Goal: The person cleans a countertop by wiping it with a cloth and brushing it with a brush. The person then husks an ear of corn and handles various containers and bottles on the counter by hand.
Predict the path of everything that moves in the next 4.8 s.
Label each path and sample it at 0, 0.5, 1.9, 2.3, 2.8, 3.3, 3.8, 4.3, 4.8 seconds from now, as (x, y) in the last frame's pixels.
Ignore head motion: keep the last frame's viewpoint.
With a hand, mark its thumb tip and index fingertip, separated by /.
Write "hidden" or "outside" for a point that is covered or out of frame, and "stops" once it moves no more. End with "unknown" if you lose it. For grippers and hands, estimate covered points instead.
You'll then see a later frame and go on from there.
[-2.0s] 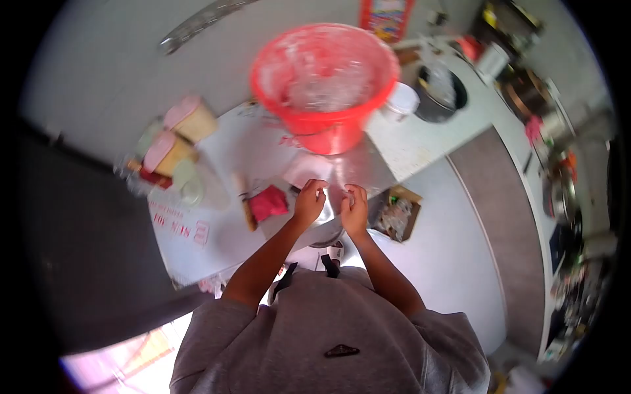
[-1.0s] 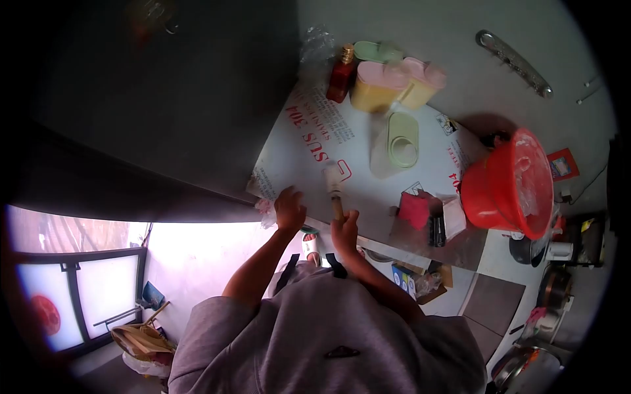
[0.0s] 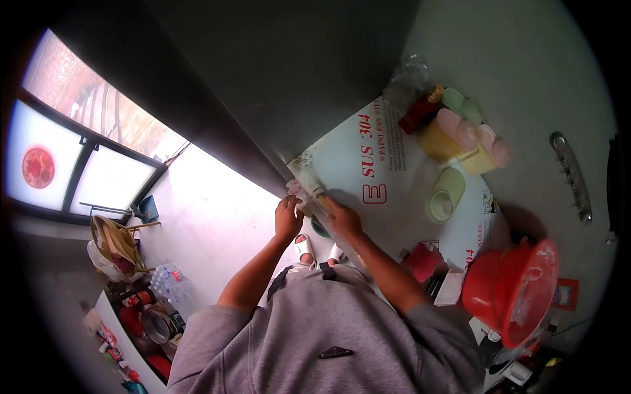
wooden-handled brush: (317, 191) (316, 173) (347, 155) (323, 165) (342, 155) (391, 137) (363, 139) (332, 161) (297, 181)
left hand: (299, 212)/(299, 202) (289, 201)/(291, 191) (284, 215)/(284, 207) (276, 215)/(276, 207) (283, 213)/(283, 205) (297, 205)/(298, 197) (302, 195)/(304, 187) (299, 199)/(300, 191) (289, 207)/(291, 199)
right hand: (329, 214)/(328, 198) (326, 191)/(324, 176) (354, 175)/(355, 160) (336, 185)/(332, 169) (349, 175)/(346, 159) (385, 153)/(389, 137) (367, 155)/(365, 142) (346, 170)/(340, 162) (315, 200)/(311, 182)

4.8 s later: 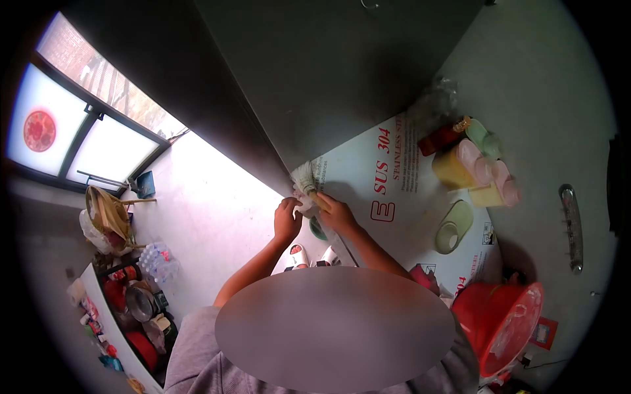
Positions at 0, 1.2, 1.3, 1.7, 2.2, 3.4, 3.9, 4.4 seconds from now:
wooden-handled brush: (310, 189) (317, 208) (340, 194) (363, 210) (377, 243) (427, 296) stops
clear container with light green lid: (449, 227) (449, 227) (449, 227) (449, 227) (449, 227) (449, 227) (458, 236) (468, 256)
left hand: (297, 213)/(300, 205) (287, 220)/(289, 214) (291, 220)/(294, 214) (301, 221)/(305, 214) (330, 236)/(335, 231) (400, 250)/(415, 229) (416, 252)/(435, 228) (426, 260)/(446, 240)
right hand: (324, 211)/(323, 191) (338, 231)/(336, 212) (346, 227)/(349, 206) (355, 234)/(367, 219) (365, 273)/(379, 260) (421, 259)/(443, 254) (437, 244)/(460, 246) (443, 261)/(457, 273)

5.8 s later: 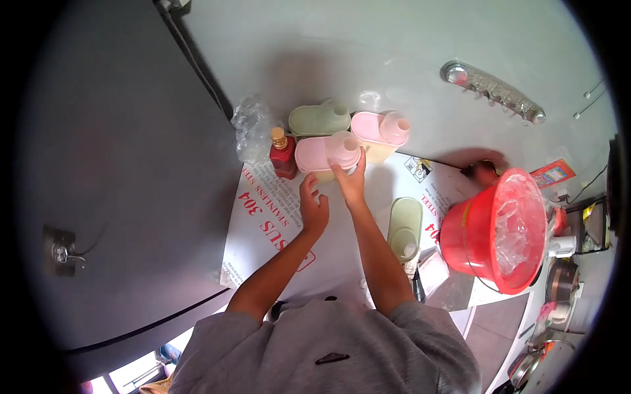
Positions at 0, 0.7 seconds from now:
pink-lidded container of yellow grain: (326, 158) (326, 185)
left hand: (322, 196)/(311, 174) (322, 212)/(307, 183)
right hand: (331, 162)/(358, 145) (313, 211)/(343, 187)

